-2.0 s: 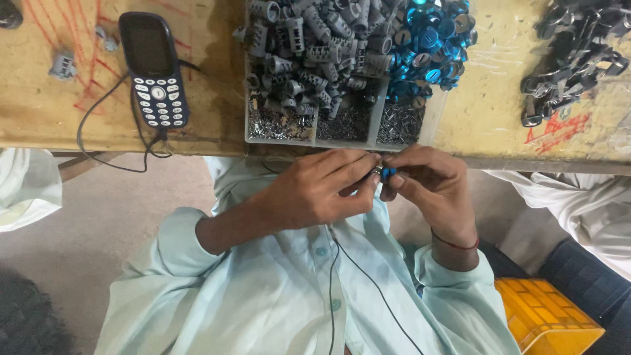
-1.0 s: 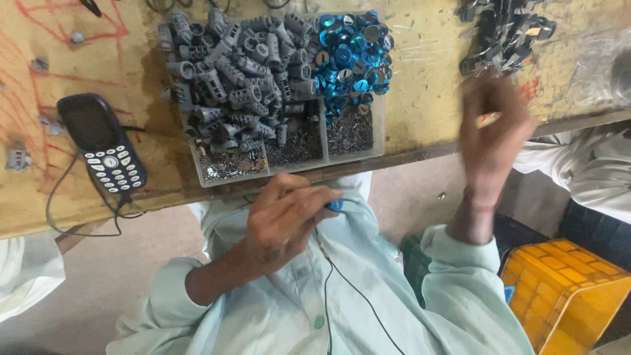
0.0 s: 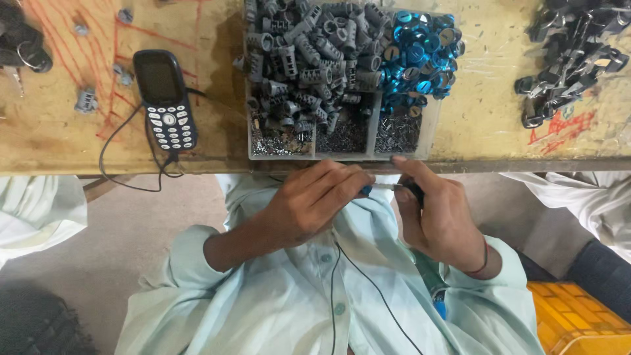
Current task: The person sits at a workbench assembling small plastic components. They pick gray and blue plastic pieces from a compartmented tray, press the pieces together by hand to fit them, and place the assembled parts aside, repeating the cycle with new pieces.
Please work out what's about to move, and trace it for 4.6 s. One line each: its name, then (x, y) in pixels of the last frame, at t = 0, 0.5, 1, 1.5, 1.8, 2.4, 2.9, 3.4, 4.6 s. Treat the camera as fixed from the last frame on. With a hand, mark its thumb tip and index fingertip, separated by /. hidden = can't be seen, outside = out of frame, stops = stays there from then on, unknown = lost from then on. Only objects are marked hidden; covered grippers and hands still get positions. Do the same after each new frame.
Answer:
gray lock cylinder with blue cap: (364, 189) (471, 148) (490, 100) stops
black-headed key pair: (409, 189) (486, 153) (495, 125) stops
left hand: (349, 194)/(362, 173) (362, 210)/(360, 164) (285, 156)/(285, 150) (284, 166)/(293, 143) (290, 157)/(296, 136) (293, 157)/(298, 144) (297, 151)/(291, 145) (306, 160)/(304, 150) (353, 168)/(362, 153)
right hand: (403, 189)/(399, 158) (487, 155)/(501, 119) (357, 148)/(361, 140) (366, 140)/(366, 135) (363, 142)/(364, 132) (351, 131)/(354, 119) (414, 147)/(417, 146) (366, 142)/(370, 134) (373, 158)/(357, 162)

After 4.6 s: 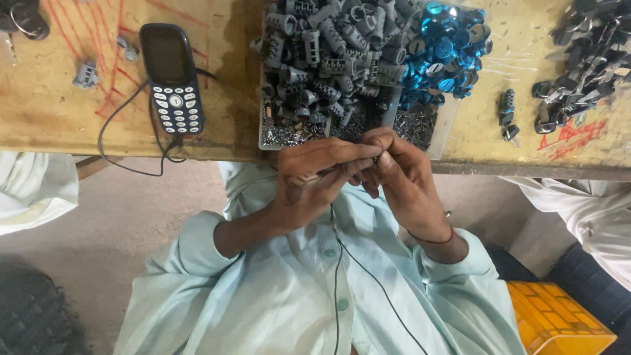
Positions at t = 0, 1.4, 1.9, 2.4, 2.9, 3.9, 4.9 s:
left hand: (362, 164)/(373, 149) (357, 162)/(364, 149) (356, 169)/(358, 157) (361, 174)/(362, 167) (368, 171)/(372, 162) (366, 184)/(369, 174) (362, 213)/(365, 208)
right hand: (383, 154)/(366, 157) (378, 158)/(377, 154) (370, 158)/(364, 134) (414, 146)/(424, 129) (393, 170)/(397, 160) (379, 186)/(386, 176) (348, 121)/(361, 102)

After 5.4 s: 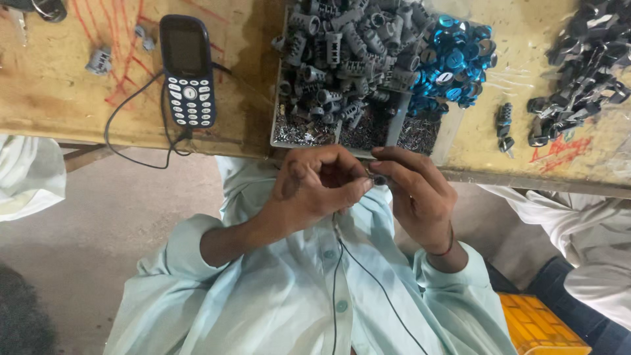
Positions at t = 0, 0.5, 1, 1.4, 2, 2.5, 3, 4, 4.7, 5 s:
gray lock cylinder with blue cap: (504, 115) (504, 115) (504, 115) (504, 115) (504, 115) (504, 115) (468, 149) (396, 217) hidden hidden
black-headed key pair: (505, 140) (505, 140) (505, 140) (505, 140) (505, 140) (505, 140) (522, 149) (395, 185) hidden hidden
gray lock cylinder: (379, 179) (369, 172) (370, 185) (376, 183) (385, 188) (376, 198) (373, 189) (371, 188) hidden hidden
blue lock cap: hidden hidden hidden (438, 134) (395, 186) (384, 196) (383, 190) (380, 189) hidden hidden
left hand: (367, 185)/(362, 180) (362, 176)/(359, 171) (362, 195)/(370, 184) (365, 193)/(376, 191) (371, 204)/(378, 197) (373, 205)/(387, 186) (379, 198)/(387, 177) (367, 198)/(380, 178) (305, 152)/(307, 140) (299, 136)/(297, 136)
right hand: (388, 173)/(383, 164) (389, 183)/(380, 167) (432, 129)/(439, 123) (444, 140)/(449, 132) (399, 193)/(395, 182) (376, 196)/(381, 172) (499, 155)/(512, 145) (371, 203)/(395, 173) (423, 137)/(428, 131) (375, 142)/(375, 133)

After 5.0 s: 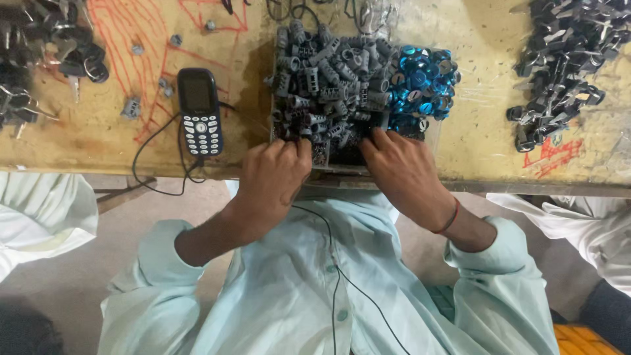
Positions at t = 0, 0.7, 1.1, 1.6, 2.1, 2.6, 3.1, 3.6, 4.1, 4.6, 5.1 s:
gray lock cylinder: hidden (394, 165) (394, 175) (394, 187) (393, 199) (392, 203) hidden hidden hidden hidden hidden
left hand: (301, 162)/(299, 161) (333, 170)/(324, 166) (342, 176)/(340, 169) (359, 183)/(368, 174) (366, 207)/(375, 201) (362, 210)/(372, 203) (358, 199)/(361, 197) (359, 189)/(356, 184) (369, 194)/(373, 191) (364, 199)/(366, 188) (360, 211)/(360, 203)
right hand: (371, 161)/(371, 153) (368, 166)/(370, 155) (375, 166)/(380, 160) (377, 197)/(379, 184) (383, 209)/(381, 196) (378, 213)/(379, 200) (382, 186)/(389, 174) (413, 164)/(413, 156) (380, 205)/(387, 198) (378, 196)/(392, 188) (368, 213)/(374, 208)

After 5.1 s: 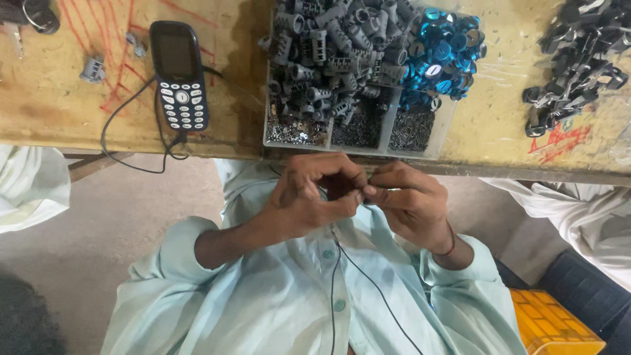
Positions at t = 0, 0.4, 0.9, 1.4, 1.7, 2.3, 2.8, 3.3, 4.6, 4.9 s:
gray lock cylinder: hidden hidden (374, 170) (366, 174) (367, 177) (372, 182) (381, 184) (366, 174) (380, 182) (378, 195)
blue lock cap: hidden hidden hidden hidden hidden hidden hidden hidden (387, 182) (400, 191)
left hand: (358, 194)/(359, 185) (349, 196)/(356, 191) (351, 182)/(357, 180) (359, 184)/(350, 181) (365, 178)/(355, 174) (362, 187)/(350, 185) (367, 184)/(355, 182) (363, 180)/(357, 173) (368, 192)/(373, 181) (368, 200)/(371, 188)
right hand: (366, 195)/(373, 192) (368, 171)/(370, 152) (376, 178)/(376, 155) (379, 178)/(372, 164) (383, 182)/(372, 166) (378, 182)/(379, 173) (383, 182)/(388, 169) (375, 173)/(380, 169) (398, 187)/(395, 171) (402, 200)/(404, 177)

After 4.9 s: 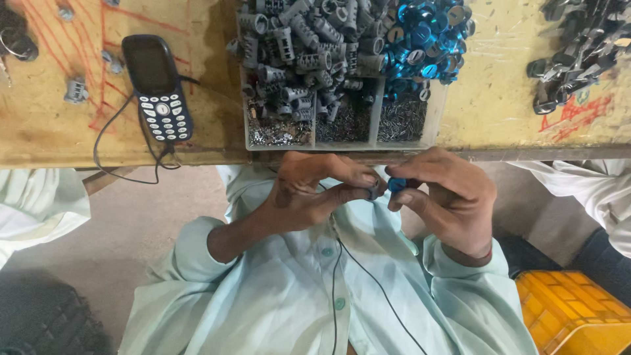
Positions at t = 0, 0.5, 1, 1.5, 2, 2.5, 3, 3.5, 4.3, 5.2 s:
gray lock cylinder: (373, 190) (369, 222) (364, 192) (366, 181) (369, 179) (352, 193) (348, 168) (353, 169) (357, 180) (363, 187)
blue lock cap: (396, 184) (398, 128) (373, 193) (400, 172) (378, 178) (358, 193) (359, 172) (365, 171) (366, 181) (372, 189)
black-headed key pair: hidden hidden hidden hidden hidden hidden (509, 93) (473, 113) (392, 179) (380, 192)
left hand: (364, 195)/(364, 183) (359, 233)/(361, 224) (362, 202)/(360, 187) (349, 192)/(365, 180) (359, 197)/(361, 187) (353, 197)/(359, 175) (358, 177)/(358, 161) (358, 179)/(363, 159) (358, 181)/(366, 163) (368, 197)/(370, 169)
right hand: (400, 193)/(399, 169) (395, 137)/(396, 119) (380, 193)/(385, 180) (403, 186)/(405, 161) (383, 181)/(384, 171) (362, 191)/(354, 156) (533, 97)/(552, 84) (481, 117)/(491, 107) (389, 176)/(400, 167) (373, 190)/(375, 160)

